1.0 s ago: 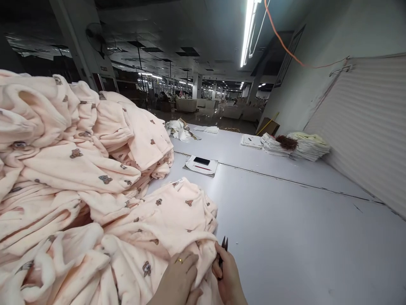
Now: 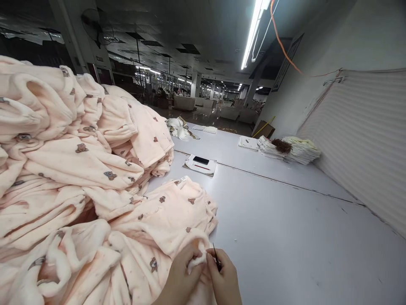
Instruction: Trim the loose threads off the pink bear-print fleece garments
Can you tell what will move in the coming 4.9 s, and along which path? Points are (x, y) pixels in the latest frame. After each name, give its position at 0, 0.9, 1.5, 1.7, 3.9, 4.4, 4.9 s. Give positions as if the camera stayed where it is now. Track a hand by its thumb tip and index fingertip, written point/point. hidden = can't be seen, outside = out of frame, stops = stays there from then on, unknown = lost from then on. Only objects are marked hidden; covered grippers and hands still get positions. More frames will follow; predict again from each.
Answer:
black thread snips: (218, 261) (216, 269) (215, 265) (216, 266) (176, 237) (207, 199) (219, 219)
pink bear-print fleece garment: (176, 237) (176, 236) (176, 236) (176, 237) (172, 231) (171, 220) (179, 218)
left hand: (200, 264)/(201, 265) (200, 262)/(201, 265) (199, 263)/(200, 262) (198, 264)/(200, 263) (172, 240)/(172, 235) (178, 225)/(180, 211) (187, 236)/(198, 224)
right hand: (208, 255)/(205, 257) (209, 263)/(208, 260) (210, 265)/(208, 257) (210, 263)/(208, 258) (177, 234)/(177, 232) (200, 198)/(208, 191) (213, 217)/(213, 217)

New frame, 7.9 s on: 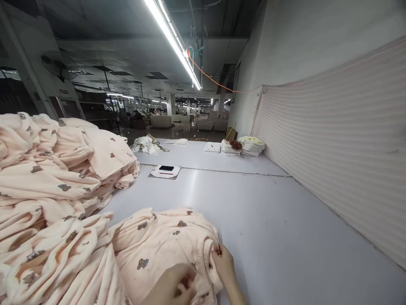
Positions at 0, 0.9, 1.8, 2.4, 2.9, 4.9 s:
black thread snips: (219, 250) (192, 275) (198, 268) (201, 267) (194, 283) (221, 257)
pink bear-print fleece garment: (170, 254) (165, 254) (166, 252) (169, 254) (171, 257) (173, 246)
right hand: (213, 249)/(212, 253) (194, 277)/(190, 262) (191, 268)/(194, 254) (194, 260)/(192, 260) (188, 279)/(187, 274) (214, 251)/(212, 250)

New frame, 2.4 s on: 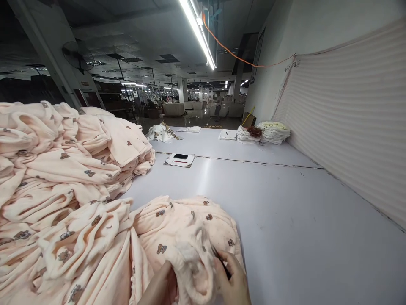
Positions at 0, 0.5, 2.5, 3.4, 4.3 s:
black thread snips: (223, 265) (215, 279) (241, 253) (234, 242) (225, 262)
pink bear-print fleece garment: (187, 247) (189, 249) (190, 237) (187, 233) (183, 239)
left hand: (184, 256)/(193, 254) (193, 253)/(194, 250) (225, 248)/(223, 232) unknown
right hand: (214, 258)/(212, 256) (208, 275)/(206, 268) (234, 247)/(232, 244) (232, 238)/(232, 240) (221, 261)/(217, 254)

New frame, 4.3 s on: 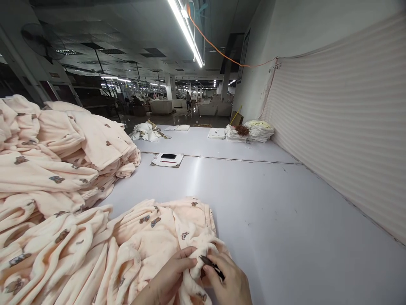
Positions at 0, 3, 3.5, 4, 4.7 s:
black thread snips: (213, 267) (206, 270) (212, 218) (200, 231) (203, 239)
pink bear-print fleece garment: (168, 247) (165, 248) (168, 225) (164, 228) (161, 234)
left hand: (199, 262)/(201, 256) (172, 252)/(172, 244) (146, 256)/(155, 240) (190, 240)/(195, 225) (183, 249)/(188, 241)
right hand: (209, 266)/(205, 259) (200, 267)/(196, 269) (206, 217)/(206, 218) (193, 232)/(193, 225) (200, 236)/(200, 233)

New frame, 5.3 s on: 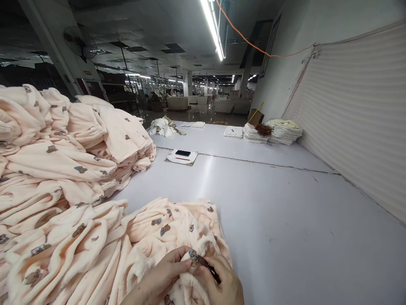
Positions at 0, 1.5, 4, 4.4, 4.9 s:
black thread snips: (209, 269) (210, 277) (220, 236) (215, 231) (210, 244)
pink bear-print fleece garment: (174, 243) (175, 244) (177, 226) (174, 228) (174, 229)
left hand: (195, 260)/(197, 258) (192, 247)/(187, 242) (207, 242)/(205, 229) (197, 235)/(202, 233) (195, 236)/(201, 230)
right hand: (204, 265)/(201, 258) (202, 273)/(202, 271) (214, 231)/(210, 224) (213, 230)/(213, 228) (205, 241)/(203, 235)

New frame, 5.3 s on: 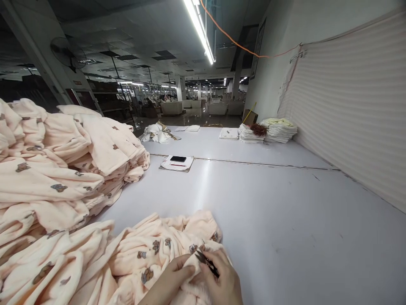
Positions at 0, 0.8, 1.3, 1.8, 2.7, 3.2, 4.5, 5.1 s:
black thread snips: (208, 263) (199, 269) (210, 284) (208, 300) (220, 239) hidden (211, 270) (210, 274)
pink bear-print fleece garment: (167, 254) (167, 254) (171, 255) (169, 270) (171, 263) (173, 257) (162, 262) (162, 262)
left hand: (196, 269)/(202, 265) (186, 265)/(183, 263) unknown
right hand: (207, 261)/(204, 253) (198, 267)/(193, 259) (199, 278)/(201, 281) (203, 304)/(199, 293) (217, 230)/(215, 231) unknown

